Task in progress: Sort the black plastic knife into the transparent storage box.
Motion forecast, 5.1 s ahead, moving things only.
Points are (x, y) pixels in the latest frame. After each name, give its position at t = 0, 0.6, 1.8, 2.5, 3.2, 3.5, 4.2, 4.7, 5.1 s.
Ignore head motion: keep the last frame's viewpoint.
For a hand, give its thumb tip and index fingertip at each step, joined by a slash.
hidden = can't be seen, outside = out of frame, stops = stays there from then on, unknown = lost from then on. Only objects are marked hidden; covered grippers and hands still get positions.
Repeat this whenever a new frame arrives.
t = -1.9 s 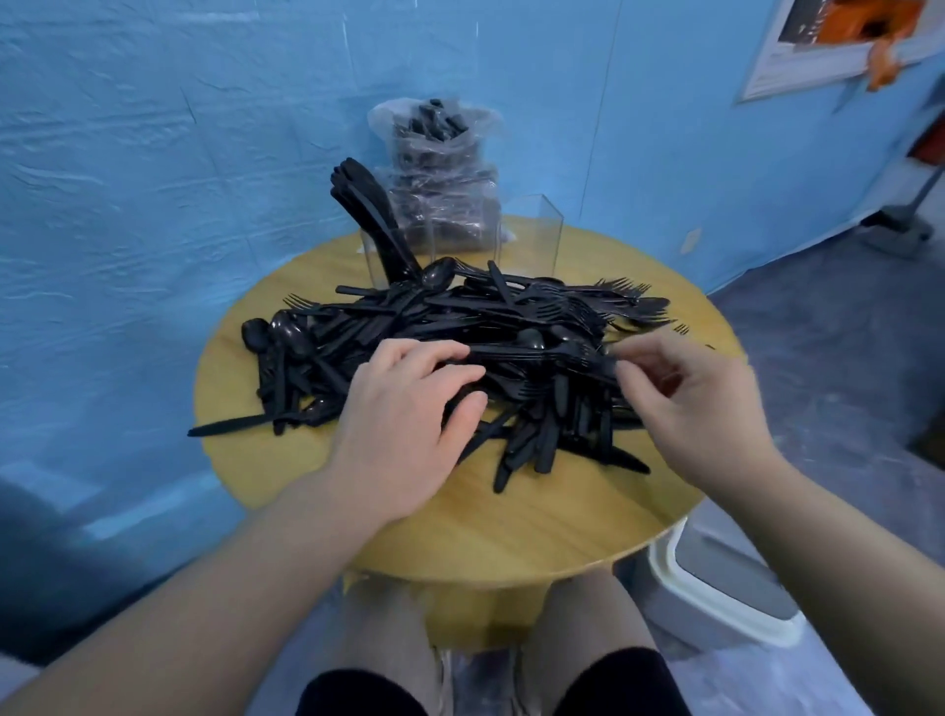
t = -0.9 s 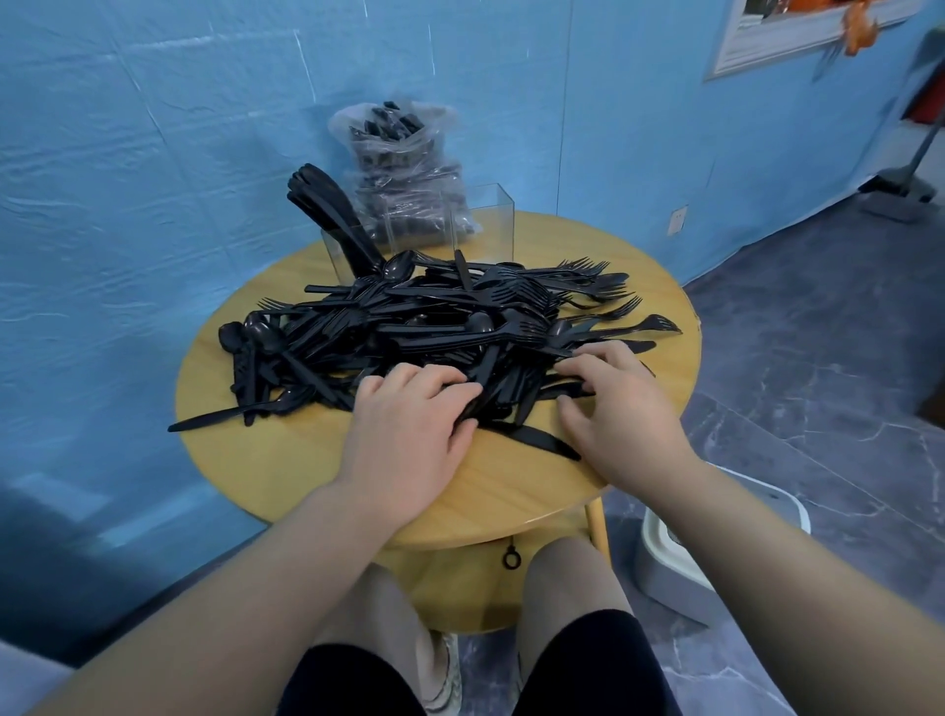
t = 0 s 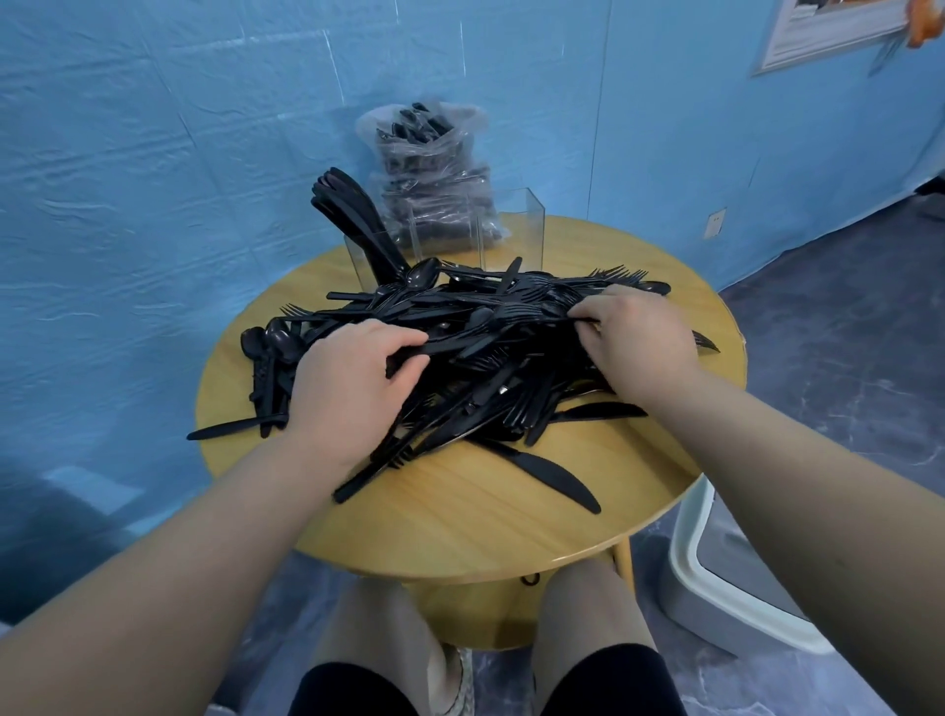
bunch of black plastic knives: (461, 344) (472, 355) (422, 347) (429, 354) (410, 438) (409, 435) (441, 420) (421, 413) (408, 434)
black plastic knife: (537, 466) (537, 466) (537, 466) (537, 466) (532, 500) (518, 485) (450, 422) (427, 429) hidden
left hand: (421, 350)/(422, 328) (401, 356)/(408, 336) (360, 350)/(381, 337) (366, 351)/(388, 337) (322, 444)/(344, 420) (317, 442)/(336, 420) (357, 411)/(383, 383) (351, 433)/(357, 431) (366, 468)/(359, 447)
right hand: (578, 310)/(566, 306) (591, 333)/(577, 315) (556, 340)/(527, 340) (530, 354)/(519, 308) (515, 456)/(543, 438) (536, 469)/(533, 468) (557, 409)/(537, 403) (547, 388)/(525, 375) (544, 411)/(527, 401)

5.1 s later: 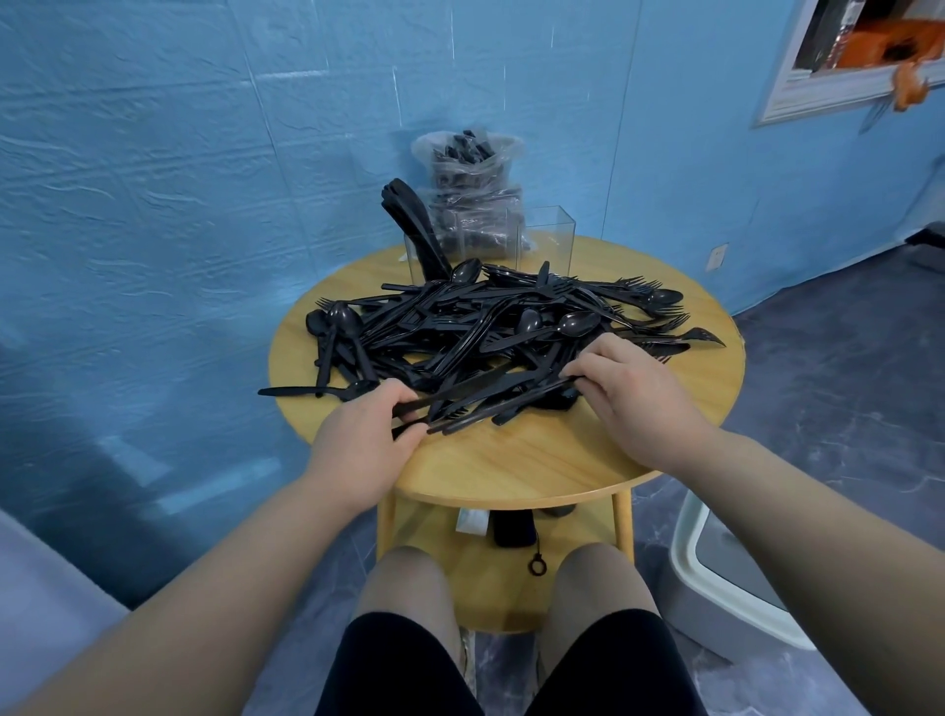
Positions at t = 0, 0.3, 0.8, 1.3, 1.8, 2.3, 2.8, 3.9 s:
bunch of black plastic knives: (461, 394) (451, 378) (476, 387) (490, 361) (498, 357) (482, 314) (517, 307) (498, 293)
left hand: (425, 420)/(420, 402) (430, 400)/(432, 395) (451, 402)/(459, 406) (439, 366)/(458, 366) (452, 369)/(474, 354) (471, 342)/(457, 344) (491, 341)/(482, 343) (499, 343)/(474, 330)
right hand: (577, 378)/(562, 372) (576, 377)/(554, 359) (552, 359)/(544, 354) (550, 341)/(538, 334) (541, 333)/(535, 306) (598, 353)/(586, 339) (603, 372)/(582, 362) (553, 324)/(558, 313)

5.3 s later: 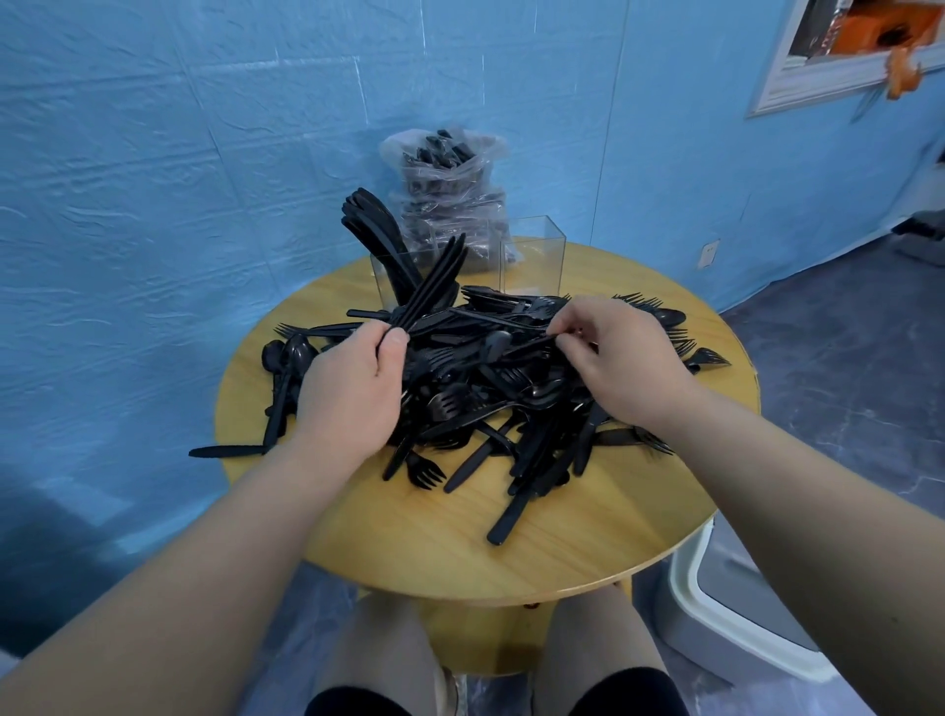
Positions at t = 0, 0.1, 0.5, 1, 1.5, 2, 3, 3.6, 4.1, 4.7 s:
bunch of black plastic knives: (425, 291) (422, 284) (502, 331) (561, 359) (518, 346) (513, 353) (495, 376) (506, 341) (489, 304) (427, 134)
black plastic knife: (505, 322) (506, 356) (534, 342) (574, 367) hidden hidden hidden hidden hidden hidden
left hand: (392, 321)/(402, 341) (388, 314)/(396, 338) (456, 349)/(460, 394) (539, 380)/(535, 408) (498, 381)/(474, 411) (485, 384)/(471, 412) (484, 408)/(476, 410) (464, 337)/(427, 409) (422, 293)/(424, 354) (356, 267)/(372, 235)
right hand: (560, 331)/(546, 331) (569, 318)/(554, 322) (599, 309)/(586, 313) (636, 318)/(609, 297) (608, 410)/(576, 389) (559, 400)/(553, 399) (538, 308)/(527, 328) (537, 287)/(562, 301) (506, 243)/(507, 262) (402, 87)/(427, 95)

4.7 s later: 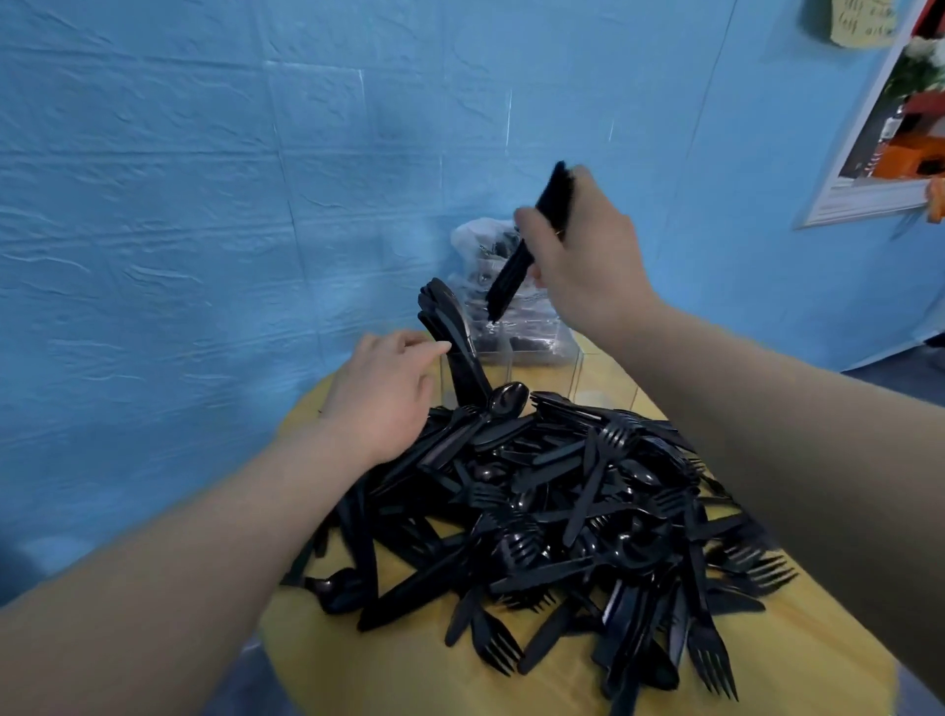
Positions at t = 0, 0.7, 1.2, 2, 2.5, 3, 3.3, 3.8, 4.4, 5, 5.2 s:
bunch of black plastic knives: (529, 244) (456, 346) stops
bunch of black plastic knives: hidden hidden (632, 639) (632, 638) (613, 597) (555, 532) (550, 518) (542, 525) (588, 537) (606, 552) (620, 572)
black plastic knife: hidden hidden hidden hidden hidden hidden (617, 556) (606, 567) (632, 611) (610, 597) (616, 599)
left hand: (428, 366)/(447, 332) (451, 407)/(469, 381) outside/(614, 639) (601, 692)/(600, 649) (558, 642)/(572, 617) (513, 578)/(513, 539) (499, 575)/(502, 538) (499, 580)/(506, 521) (531, 591)/(537, 562) (524, 599)/(556, 552) (541, 612)/(569, 563)
right hand: (520, 202)/(545, 212) (536, 373)/(544, 343) (742, 608)/(727, 607) (750, 616)/(708, 593) (746, 626)/(722, 595) (716, 596)/(695, 568) (694, 543)/(675, 479) (669, 555)/(659, 547) (713, 586)/(688, 575) (704, 551)/(673, 549) (693, 558)/(668, 554)

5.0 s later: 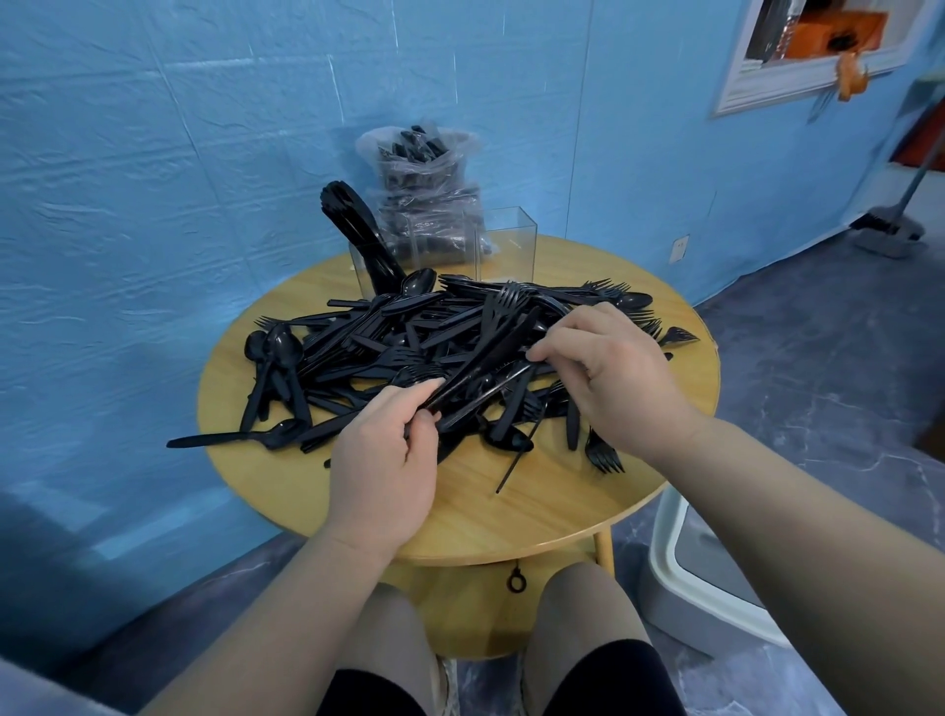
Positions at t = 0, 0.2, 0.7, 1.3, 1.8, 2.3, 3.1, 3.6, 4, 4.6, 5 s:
bunch of black plastic knives: (480, 362) (490, 374) (492, 386) (518, 392) (545, 390) (513, 378) (570, 399) (552, 394) (544, 383) (522, 339) (524, 337)
black plastic knife: hidden hidden hidden (579, 406) (599, 429) (588, 421) (578, 412) hidden hidden hidden hidden
black plastic knife: hidden hidden hidden (640, 370) (640, 370) (640, 370) (646, 383) (650, 391) (628, 378) (685, 337) (550, 361)
left hand: (418, 404)/(442, 370) (426, 404)/(453, 376) (471, 414)/(469, 398) (491, 430)/(474, 415) (580, 476)/(510, 402) (526, 416)/(479, 391) (551, 426)/(521, 417) (530, 421)/(506, 419) (520, 411)/(500, 411) (489, 370)/(482, 376) (481, 360)/(478, 385)
right hand: (556, 351)/(532, 353) (546, 357)/(527, 356) (535, 361)/(539, 311) (620, 413)/(576, 400) (606, 431)/(599, 412) (629, 407)/(617, 416) (626, 384)/(617, 375) (666, 386)/(648, 378) (661, 372)/(651, 370) (782, 313)/(744, 302) (601, 325)/(587, 320)

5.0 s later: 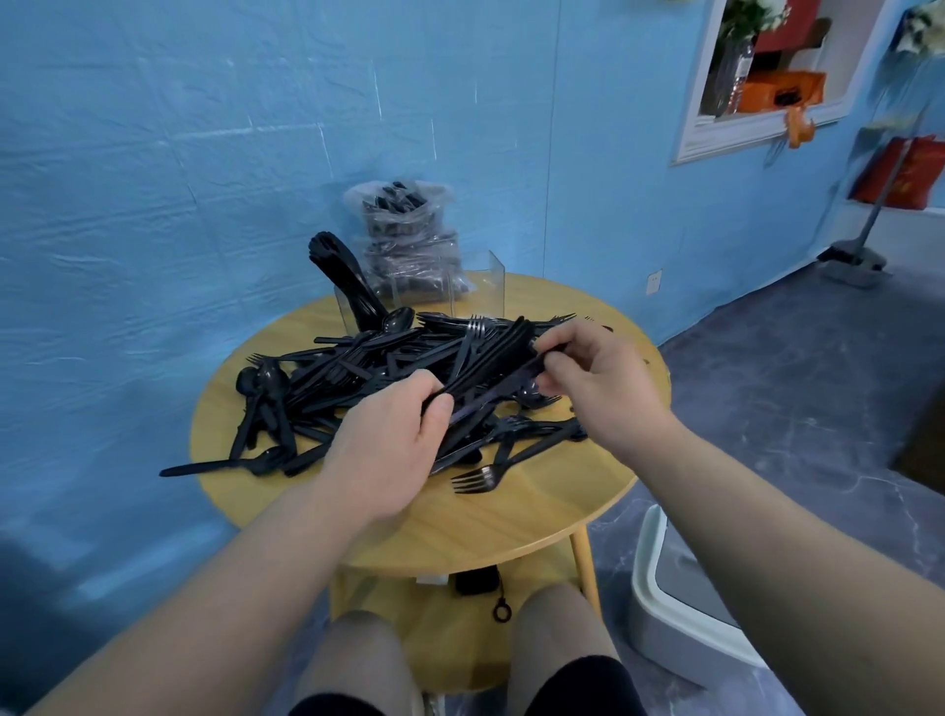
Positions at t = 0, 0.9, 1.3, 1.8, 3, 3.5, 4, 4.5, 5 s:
bunch of black plastic knives: (481, 366) (440, 344) (439, 345) (426, 337) (359, 286) (367, 290) stops
left hand: (445, 388)/(444, 410) (404, 358)/(400, 396) (410, 368)/(405, 396) (412, 355)/(417, 356) (323, 304)/(344, 274) (351, 321)/(362, 295) (446, 377)/(447, 375) (473, 367)/(465, 336) (498, 415)/(480, 397)
right hand: (550, 354)/(536, 350) (486, 302)/(471, 316) (461, 311)/(459, 297) (457, 273)/(451, 272) (348, 264)/(362, 257) (407, 278)/(414, 250) (534, 361)/(514, 352) (553, 362)/(539, 354) (520, 372)/(511, 361)

